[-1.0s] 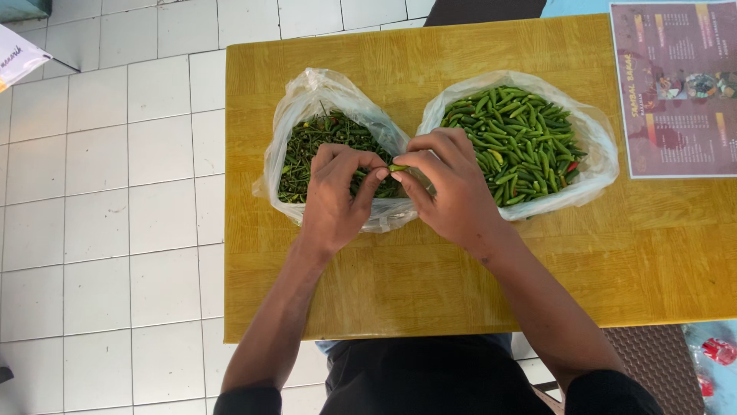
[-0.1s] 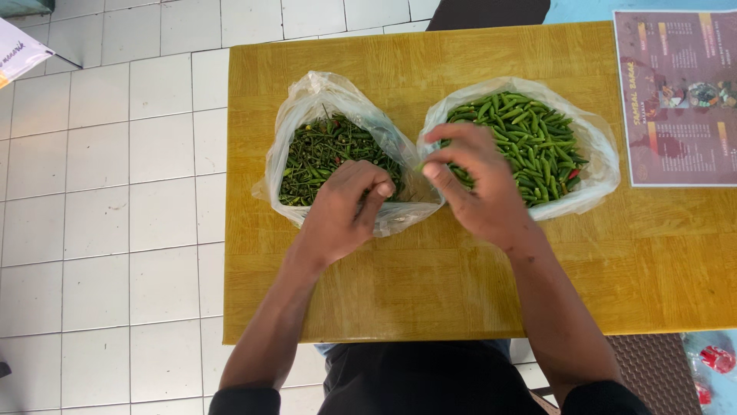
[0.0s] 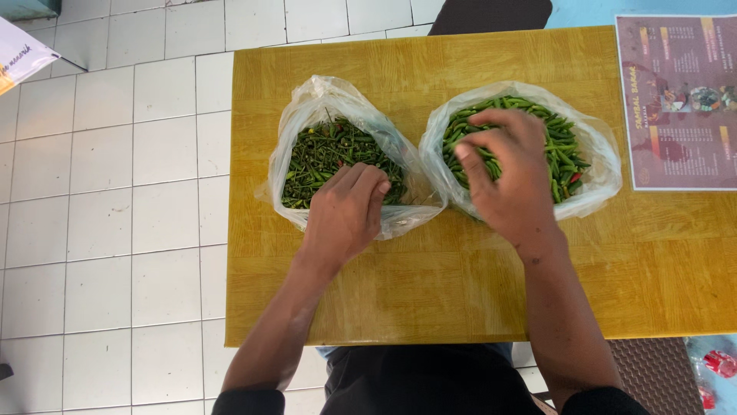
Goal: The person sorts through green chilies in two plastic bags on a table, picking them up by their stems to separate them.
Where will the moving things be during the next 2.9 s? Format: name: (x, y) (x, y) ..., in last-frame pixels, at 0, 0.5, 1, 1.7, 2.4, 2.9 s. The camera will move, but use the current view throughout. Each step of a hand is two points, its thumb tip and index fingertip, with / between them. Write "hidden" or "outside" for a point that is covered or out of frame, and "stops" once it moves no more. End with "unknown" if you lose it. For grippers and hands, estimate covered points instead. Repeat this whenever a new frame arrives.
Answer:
plastic bag of dark green chilies and stems: (346, 160) (346, 160) (345, 165) (352, 199) stops
left hand: (384, 185)/(384, 185) (381, 178)/(375, 180) (353, 207)/(348, 210) (342, 208)/(342, 214) (369, 156)/(364, 151) (369, 192)/(373, 188)
right hand: (458, 149)/(465, 147) (427, 180)/(433, 158) (401, 239)/(395, 236) (384, 245)/(391, 226) (407, 206)/(407, 192) (425, 177)/(428, 174)

